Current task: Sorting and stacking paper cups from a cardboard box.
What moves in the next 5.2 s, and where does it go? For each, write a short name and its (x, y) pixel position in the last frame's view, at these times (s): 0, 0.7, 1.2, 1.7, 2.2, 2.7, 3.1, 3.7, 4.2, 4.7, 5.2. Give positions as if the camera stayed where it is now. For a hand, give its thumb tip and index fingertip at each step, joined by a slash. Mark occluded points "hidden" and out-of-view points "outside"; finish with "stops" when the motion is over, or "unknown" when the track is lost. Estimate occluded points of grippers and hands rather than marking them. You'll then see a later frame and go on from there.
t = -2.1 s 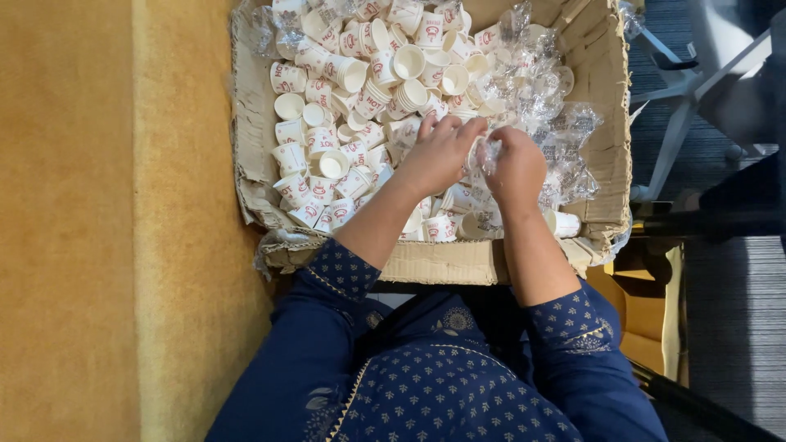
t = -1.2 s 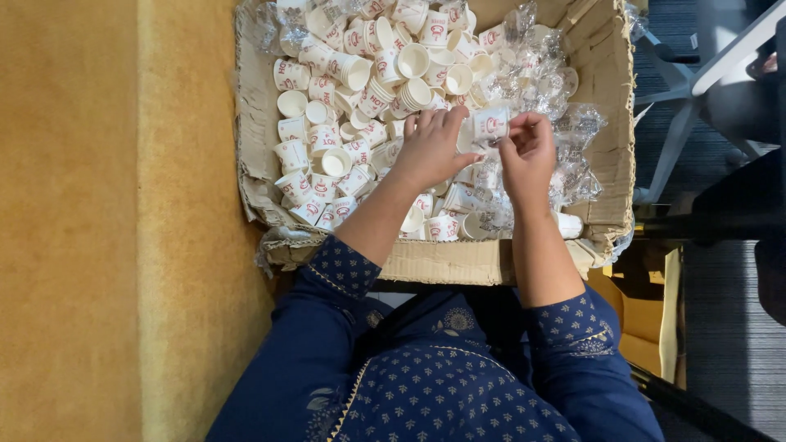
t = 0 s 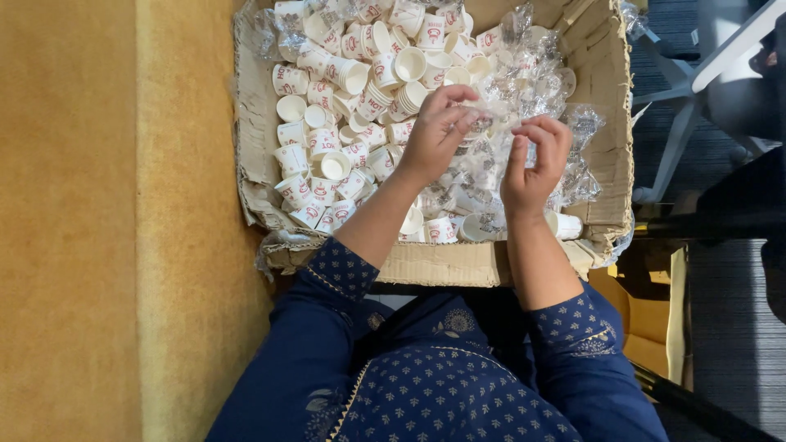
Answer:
plastic-wrapped stack of paper cups: (473, 178) (459, 196) (430, 234) (546, 260) (574, 93) (528, 96) (686, 137) hidden hidden hidden hidden
unwrapped stack of nested paper cups: hidden hidden hidden hidden hidden hidden hidden hidden hidden (435, 71) (428, 94)
left hand: (472, 116)/(482, 112) (463, 114)/(453, 103) (380, 173)/(387, 189) (433, 194)/(435, 173) (394, 52)/(420, 30) (374, 92)/(383, 51) (435, 191)/(436, 168) (361, 90)/(350, 56) (406, 76)/(402, 66) (438, 103)/(439, 54) (428, 122)/(434, 80)
right hand: (519, 133)/(519, 133) (443, 167)/(468, 150) (457, 210)/(459, 188) (488, 232)/(518, 199) (542, 121)/(574, 91) (503, 133)/(526, 96) (687, 172)/(707, 155) (547, 106)/(562, 79) (446, 70)/(447, 69) (455, 88)/(448, 80) (434, 121)/(440, 97)

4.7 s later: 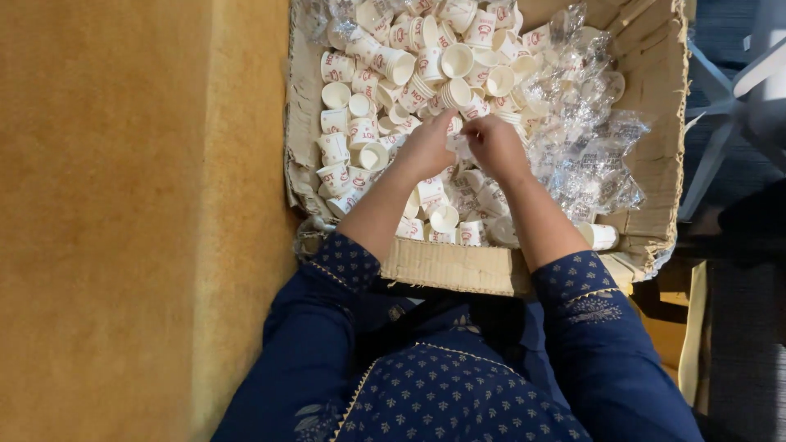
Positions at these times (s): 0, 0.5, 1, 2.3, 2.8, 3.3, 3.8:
unwrapped stack of nested paper cups: (450, 126) (442, 146) (426, 146) (446, 142) (427, 141) (442, 137) (431, 126)
left hand: (452, 157)/(453, 110) (441, 173)/(448, 133) (445, 152)/(413, 121) (459, 164)/(444, 116) (443, 153)/(419, 124) (447, 150)/(447, 117) (441, 142)/(429, 105)
right hand: (469, 142)/(462, 135) (447, 172)/(454, 147) (468, 173)/(465, 169) (466, 144)/(468, 139) (453, 180)/(444, 150) (449, 153)/(449, 139) (461, 176)/(463, 154)

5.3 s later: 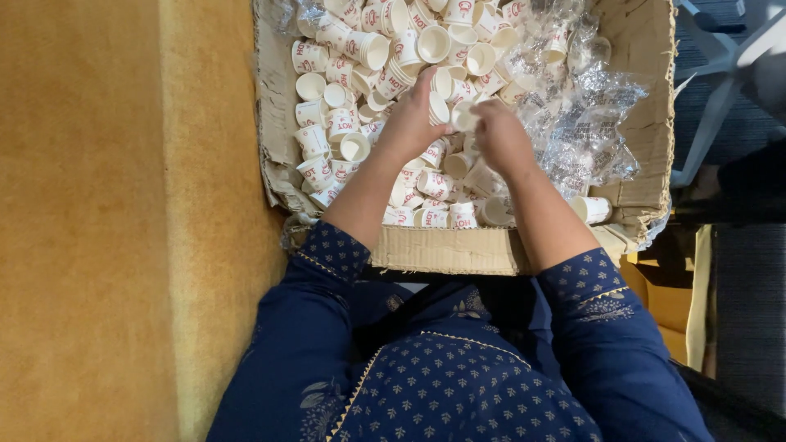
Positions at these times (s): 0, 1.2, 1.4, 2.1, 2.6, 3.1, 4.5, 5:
unwrapped stack of nested paper cups: (436, 109) (445, 102) (444, 101) (435, 91) (447, 113) (448, 92) (456, 119) (464, 116)
white paper cup with red print: hidden (412, 197) (410, 198) (466, 110) (464, 101) hidden hidden hidden
crumpled clear plastic sleeves: (583, 133) (583, 133) (583, 133) (583, 133) (583, 133) (531, 147) (491, 176) (491, 176)
left hand: (451, 131)/(432, 66) (456, 121)/(450, 83) (455, 120)/(449, 82) (445, 109)/(435, 70) (457, 133)/(460, 78) (466, 104)/(450, 63) (468, 137)/(475, 79) (478, 141)/(471, 78)
right hand: (481, 127)/(470, 113) (422, 195)/(413, 185) (416, 198)/(406, 177) (478, 110)/(486, 86) (462, 125)/(457, 109) (528, 121)/(535, 112) (466, 122)/(466, 90) (515, 131)/(528, 113)

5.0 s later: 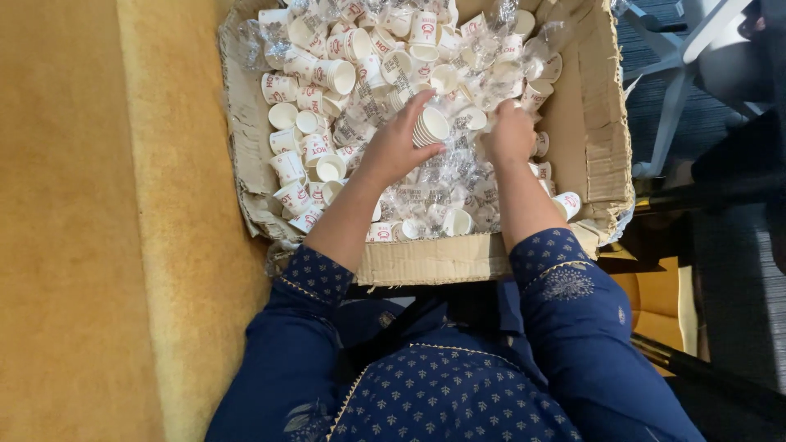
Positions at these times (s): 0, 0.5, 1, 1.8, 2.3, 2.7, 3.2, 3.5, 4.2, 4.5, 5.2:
white paper cup with red print: hidden hidden hidden hidden hidden hidden hidden hidden (477, 95) (450, 121) hidden
long clear plastic sleeve: hidden hidden hidden hidden hidden hidden hidden hidden hidden (500, 69) (481, 67)
left hand: (445, 150)/(431, 91) (438, 150)/(420, 104) (437, 156)/(436, 111) (447, 151)/(424, 78) (442, 145)/(431, 108) (443, 147)/(437, 101) (442, 149)/(423, 78) (440, 140)/(436, 100) (443, 151)/(429, 81) (448, 169)/(451, 99) (439, 162)/(443, 117)
right hand: (484, 136)/(493, 118) (451, 144)/(441, 110) (454, 137)/(455, 107) (463, 115)/(462, 111) (497, 118)/(498, 101) (503, 117)/(498, 113) (451, 124)/(440, 103) (487, 109)/(472, 94) (497, 93)/(491, 99) (449, 122)/(454, 131) (460, 96)/(458, 88)

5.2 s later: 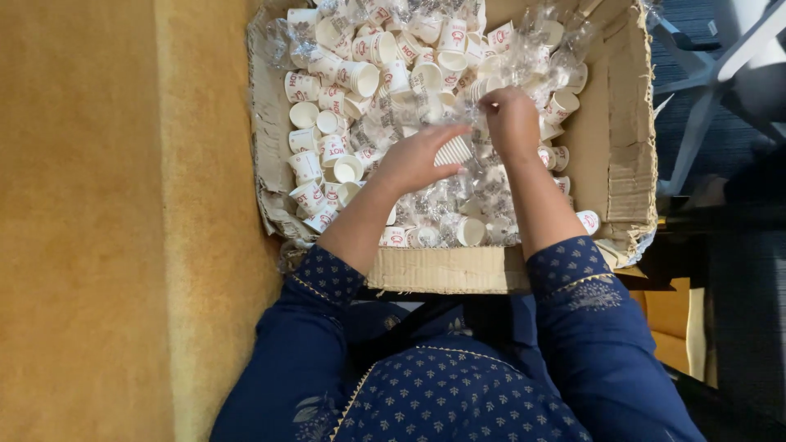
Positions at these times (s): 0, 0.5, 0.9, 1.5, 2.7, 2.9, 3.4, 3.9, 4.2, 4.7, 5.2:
unwrapped stack of nested paper cups: (451, 151) (452, 135) (458, 133) (459, 138) (459, 139) (460, 141) (458, 138) (451, 134) (456, 135) (455, 136) (451, 126)
long clear plastic sleeve: (510, 80) (593, 104) stops
left hand: (461, 171)/(467, 127) (467, 156)/(448, 90) (465, 154)/(464, 106) (467, 161)/(466, 112) (468, 162)/(468, 113) (467, 165)/(469, 114) (467, 162)/(467, 112) (462, 159)/(458, 91) (466, 160)/(465, 106) (463, 163)/(466, 103) (464, 150)/(449, 100)
right hand: (484, 106)/(483, 99) (508, 124)/(513, 93) (509, 115)/(511, 100) (504, 126)/(521, 107) (502, 127)/(506, 123) (497, 127)/(502, 120) (511, 116)/(520, 109) (474, 129)/(476, 118) (499, 124)/(495, 103) (504, 124)/(520, 125) (464, 128)/(476, 101)

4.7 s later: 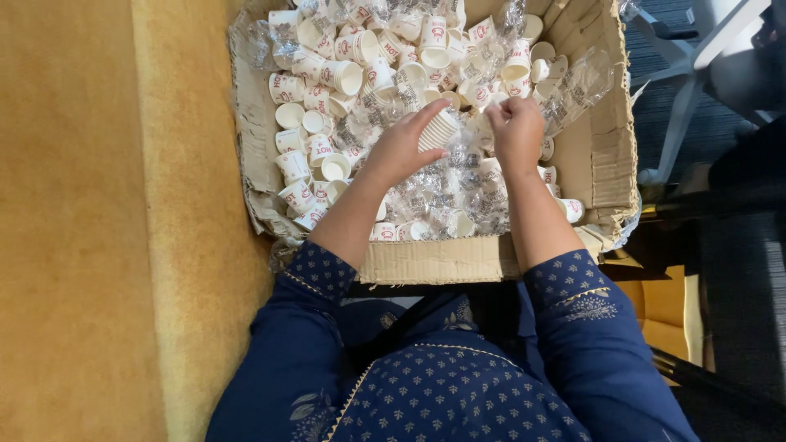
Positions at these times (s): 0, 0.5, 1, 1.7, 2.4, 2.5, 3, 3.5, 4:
unwrapped stack of nested paper cups: (436, 130) (431, 121) (466, 105) (483, 97) (483, 98) (483, 98) (482, 101) (484, 103) (485, 107)
white paper cup with red print: hidden hidden hidden hidden hidden hidden (391, 88) (393, 93) (401, 104)
left hand: (446, 156)/(446, 97) (445, 144)/(429, 95) (411, 97)/(390, 59) (395, 117)/(388, 92) (408, 118)/(394, 121) (415, 114)/(403, 107) (411, 129)/(398, 126) (394, 116)/(389, 118) (389, 94)/(383, 92)
right hand: (485, 117)/(500, 117) (445, 122)/(455, 95) (440, 135)/(480, 77) (459, 116)/(508, 66) (456, 118)/(506, 65) (456, 119)/(506, 66) (456, 121)/(505, 67) (459, 123)/(505, 71) (459, 127)/(507, 74)

